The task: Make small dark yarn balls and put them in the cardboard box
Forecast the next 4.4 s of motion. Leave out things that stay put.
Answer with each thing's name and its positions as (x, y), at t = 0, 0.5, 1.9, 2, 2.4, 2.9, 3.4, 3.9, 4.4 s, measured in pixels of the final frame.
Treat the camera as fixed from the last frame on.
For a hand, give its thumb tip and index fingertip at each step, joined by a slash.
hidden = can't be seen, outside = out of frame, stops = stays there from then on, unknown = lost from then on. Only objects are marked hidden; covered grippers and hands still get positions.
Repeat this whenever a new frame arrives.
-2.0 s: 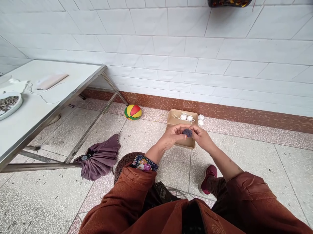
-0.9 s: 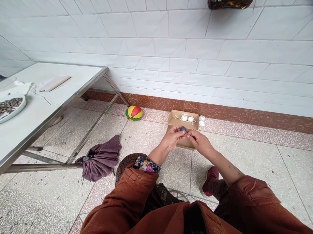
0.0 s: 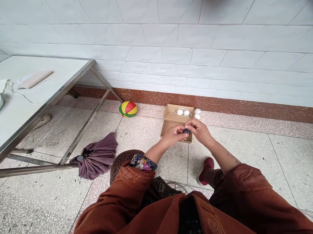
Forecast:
small dark yarn ball: (186, 132) (186, 128) (183, 130) (185, 132) (182, 123) (184, 129) (177, 125) (179, 126) (183, 132)
left hand: (190, 135)/(188, 132) (186, 131)/(186, 124) (186, 134)/(183, 128) (187, 135)/(184, 129) (181, 126)/(181, 120) (185, 134)/(184, 125) (180, 128)/(178, 123) (181, 130)/(180, 122) (185, 136)/(184, 124)
right hand: (185, 126)/(186, 127) (186, 125)/(187, 127) (184, 129)/(185, 131) (185, 127)/(186, 130) (186, 125)/(186, 128) (187, 125)/(186, 128) (181, 133)/(181, 136) (182, 128)/(182, 131) (185, 125)/(184, 129)

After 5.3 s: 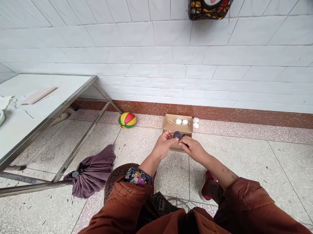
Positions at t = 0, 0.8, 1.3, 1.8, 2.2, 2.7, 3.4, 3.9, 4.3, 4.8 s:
small dark yarn ball: (177, 135) (177, 134) (183, 146) (182, 142) (180, 141) (178, 137) (179, 140) (178, 138) (181, 139) (185, 144)
left hand: (179, 139)/(176, 133) (179, 138)/(178, 134) (185, 150)/(183, 145) (183, 145)/(181, 139) (183, 145)/(180, 140) (181, 141)/(176, 135) (183, 144)/(179, 139) (181, 142)/(177, 137) (181, 141)/(178, 136) (186, 147)/(182, 141)
right hand: (181, 142)/(180, 145) (180, 145)/(178, 145) (183, 139)/(182, 142) (183, 137)/(185, 143) (183, 142)/(181, 144) (181, 145)/(179, 147) (183, 140)/(181, 143) (181, 145)/(179, 147) (184, 140)/(182, 143) (186, 138)/(185, 141)

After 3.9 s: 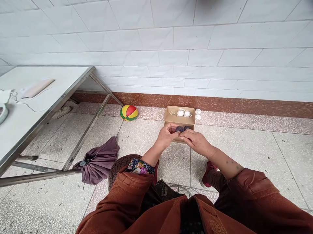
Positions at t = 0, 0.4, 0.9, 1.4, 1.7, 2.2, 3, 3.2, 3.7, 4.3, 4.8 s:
small dark yarn ball: (179, 130) (182, 130) (187, 135) (187, 137) (185, 132) (187, 137) (185, 132) (184, 131) (182, 130) (186, 133) (186, 136)
left hand: (183, 133)/(179, 128) (182, 133)/(180, 128) (188, 138)/(184, 132) (189, 140)/(185, 135) (186, 134)/(183, 128) (189, 140)/(185, 133) (188, 137)/(185, 130) (187, 135)/(184, 129) (186, 135)/(183, 130) (188, 137)/(187, 129) (188, 139)/(185, 128)
right hand: (182, 137)/(180, 139) (185, 132)/(184, 135) (188, 130)/(186, 133) (186, 131)/(186, 134) (187, 132)/(188, 136) (187, 131)/(186, 134) (188, 130)/(187, 130) (188, 128)/(187, 130) (187, 133)/(184, 135) (185, 134)/(185, 139) (188, 129)/(185, 132)

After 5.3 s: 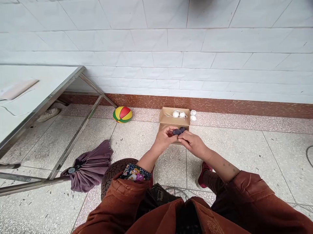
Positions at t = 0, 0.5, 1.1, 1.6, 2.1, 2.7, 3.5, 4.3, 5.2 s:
small dark yarn ball: (177, 132) (180, 134) (182, 137) (183, 138) (183, 139) (183, 137) (178, 132) stops
right hand: (179, 139)/(178, 142) (181, 136)/(179, 139) (182, 133)/(180, 136) (183, 132)/(181, 136) (183, 133)/(182, 136) (183, 133)/(182, 136) (180, 140)/(180, 143) (181, 137)/(181, 140) (184, 137)/(184, 139)

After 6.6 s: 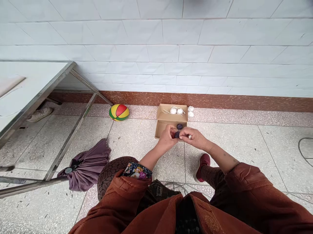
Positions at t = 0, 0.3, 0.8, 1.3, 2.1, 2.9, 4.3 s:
small dark yarn ball: (177, 135) (181, 134) (182, 138) (185, 139) (179, 134) (184, 138) (179, 131)
left hand: (182, 140)/(176, 130) (183, 139)/(181, 128) (185, 142)/(180, 134) (188, 144)/(185, 130) (184, 139)/(181, 130) (186, 141)/(181, 125) (184, 136)/(178, 130)

